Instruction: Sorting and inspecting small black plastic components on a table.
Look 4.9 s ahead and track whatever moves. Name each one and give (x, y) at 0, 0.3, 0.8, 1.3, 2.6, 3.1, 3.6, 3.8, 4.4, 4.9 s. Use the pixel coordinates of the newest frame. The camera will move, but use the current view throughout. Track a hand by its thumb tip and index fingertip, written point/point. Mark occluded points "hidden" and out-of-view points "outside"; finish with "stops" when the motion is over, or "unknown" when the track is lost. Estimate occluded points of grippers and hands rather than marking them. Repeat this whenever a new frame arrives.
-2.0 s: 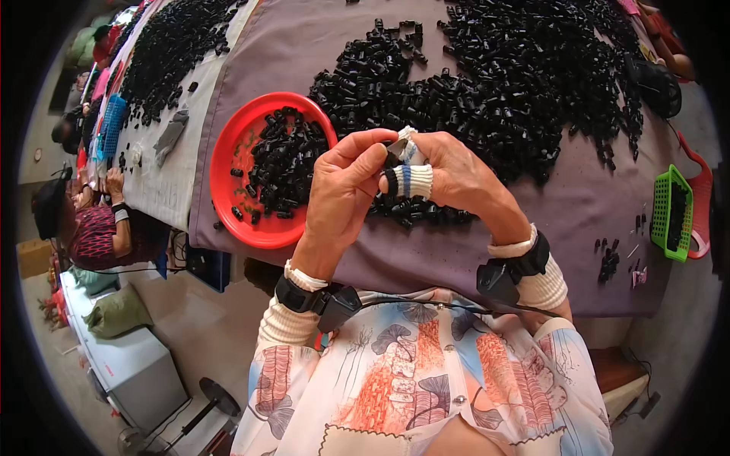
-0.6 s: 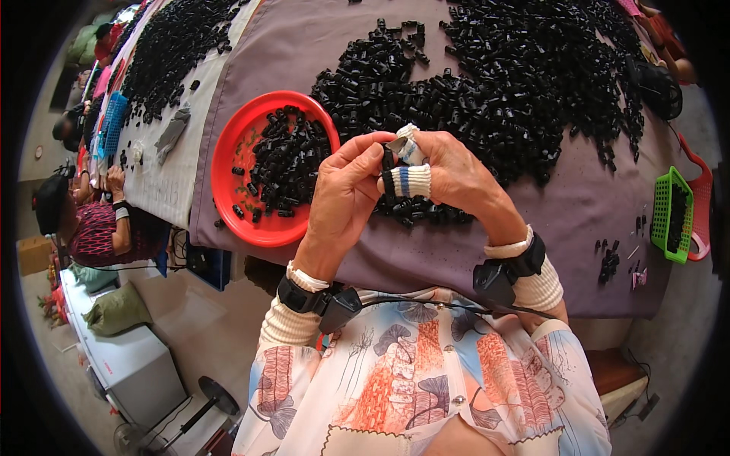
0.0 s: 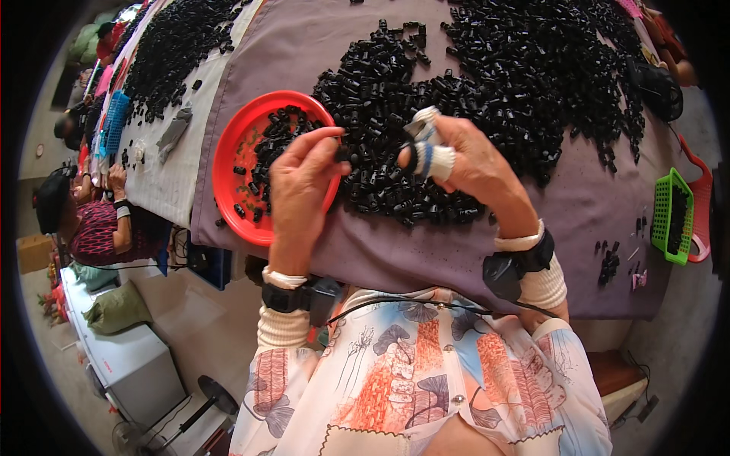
small metal trimming blade: (413, 129) (451, 104) (449, 124) (437, 124) (401, 131) (413, 119) (423, 121) (425, 122) (414, 133) (413, 137)
small black plastic component: hidden hidden hidden (388, 136) (393, 140) (397, 135) (398, 136) (399, 137) (405, 145) (405, 148)
left hand: (328, 142)/(338, 129) (328, 157)/(327, 145) (410, 154)/(397, 147) (376, 132)/(390, 115) (376, 129)/(392, 113) (376, 126)/(393, 109) (376, 126)/(395, 112) (378, 126)/(398, 112) (387, 130)/(405, 117) (388, 131)/(405, 120)
right hand: (398, 156)/(407, 150) (446, 118)/(438, 125) (442, 141)/(444, 149) (430, 144)/(431, 147) (390, 170)/(418, 156) (398, 158)/(416, 142) (406, 148)/(417, 147) (411, 149)/(421, 150) (399, 174)/(417, 159) (398, 174)/(422, 167)

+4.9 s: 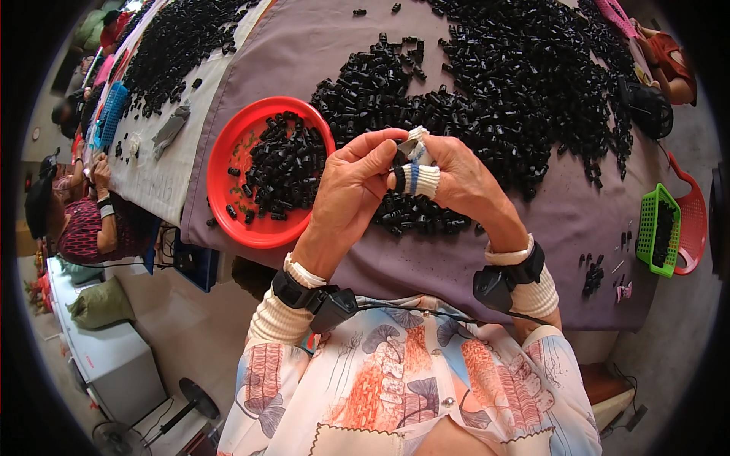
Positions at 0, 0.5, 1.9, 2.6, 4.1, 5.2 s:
small metal trimming blade: (407, 147) (409, 144) (410, 149) (412, 143) (405, 145) (439, 138)
left hand: (385, 140)/(400, 131) (377, 138)/(397, 130) (385, 142)/(404, 135) (382, 146)/(400, 135) (379, 150)/(393, 138) (387, 177)/(384, 168)
right hand: (392, 182)/(414, 176) (390, 182)/(410, 174) (392, 188)/(413, 182) (394, 181)/(410, 174) (387, 183)/(404, 177) (441, 152)/(431, 157)

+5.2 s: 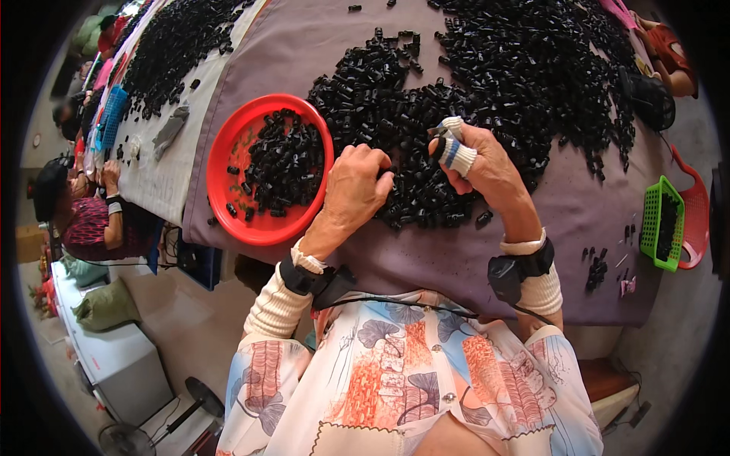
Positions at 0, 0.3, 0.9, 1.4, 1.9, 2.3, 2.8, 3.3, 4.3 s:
small metal trimming blade: (436, 131) (422, 132) (422, 115) (413, 110) (418, 121) (403, 132) (416, 126) (414, 130) (401, 141)
small black plastic component: hidden hidden (407, 144) (401, 143) (384, 137) (385, 140) (394, 141) (390, 142) (393, 152)
left hand: (386, 171)/(382, 162) (392, 153)/(391, 147) (396, 137)/(402, 130) (389, 137)/(396, 127) (365, 130)/(383, 114) (367, 132)/(384, 116) (375, 133)/(389, 117) (372, 132)/(391, 118) (376, 134)/(396, 127)
right hand: (439, 145)/(428, 150) (423, 156)/(416, 151) (423, 141)/(412, 128) (416, 135)/(416, 137) (408, 141)/(412, 146) (386, 170)/(408, 157) (398, 154)/(409, 144) (398, 155)/(406, 155) (389, 176)/(409, 165)

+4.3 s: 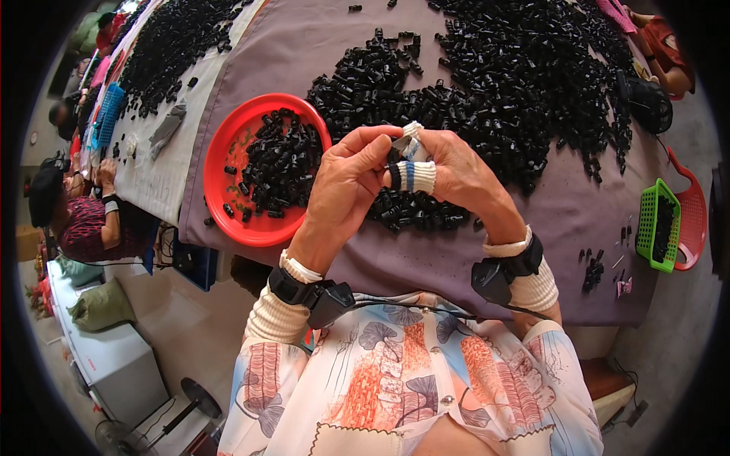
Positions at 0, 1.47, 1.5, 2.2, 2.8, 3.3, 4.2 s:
right hand: (389, 178)/(409, 166) (387, 183)/(405, 176) (386, 183)/(404, 176) (389, 180)/(404, 177) (388, 180)/(403, 172) (386, 183)/(402, 177) (385, 184)/(404, 180)

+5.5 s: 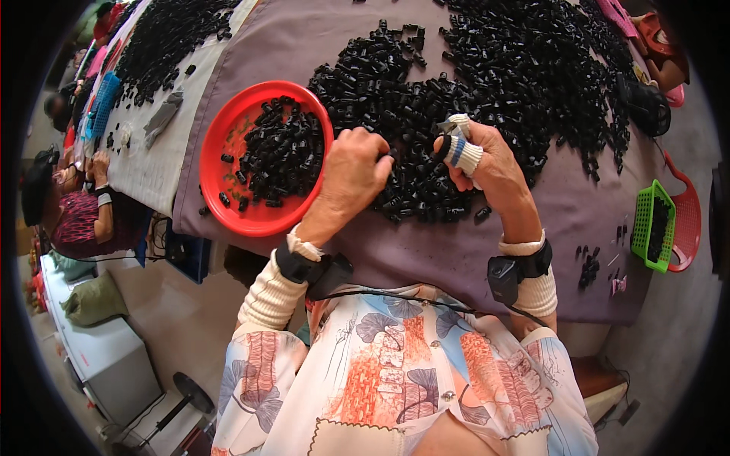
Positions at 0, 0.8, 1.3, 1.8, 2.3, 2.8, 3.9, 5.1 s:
small metal trimming blade: (445, 127) (419, 122) (420, 128) (408, 133) (408, 137) (412, 129) (417, 126) (422, 121)
small black plastic component: hidden (400, 132) (393, 137) (397, 144) (399, 146) (397, 138) (396, 142) (327, 136)
left hand: (386, 159)/(382, 147) (395, 142)/(395, 118) (373, 128)/(394, 111) (380, 134)/(399, 119) (386, 130)/(404, 121) (380, 123)/(401, 114) (379, 128)/(399, 117) (314, 124)/(326, 108)
right hand: (438, 141)/(435, 149) (410, 145)/(411, 147) (398, 167)/(417, 154) (388, 175)/(410, 156) (393, 176)/(404, 160) (391, 167)/(410, 166) (391, 168)/(410, 161) (413, 139)/(406, 144)

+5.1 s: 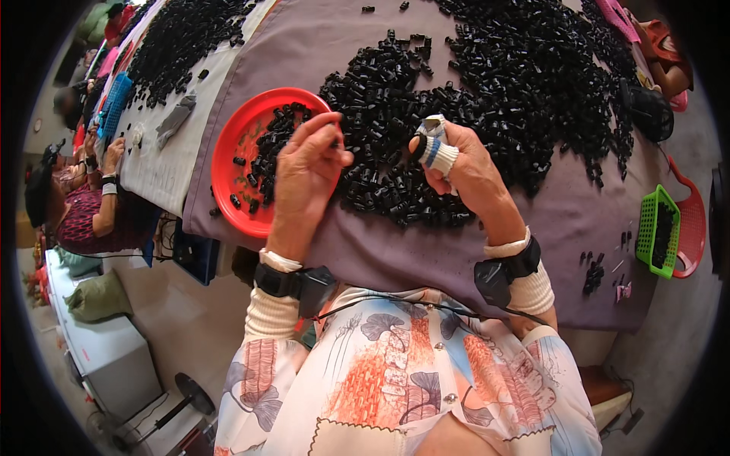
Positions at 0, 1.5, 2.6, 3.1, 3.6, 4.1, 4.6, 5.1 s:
small metal trimming blade: (425, 128) (438, 127) (430, 131) (421, 139) stops
left hand: (323, 130)/(334, 115) (399, 138)/(403, 124) (391, 134)/(409, 125) (389, 133)/(409, 125) (393, 136)/(410, 129) (396, 132)/(410, 128) (395, 135)/(410, 132) (392, 132)/(409, 126)
right hand: (416, 145)/(411, 150) (424, 151)/(421, 146) (417, 153)/(422, 157) (404, 174)/(416, 166) (404, 177)/(417, 172) (401, 174)/(417, 170) (399, 179)/(414, 172) (399, 173)/(414, 170)

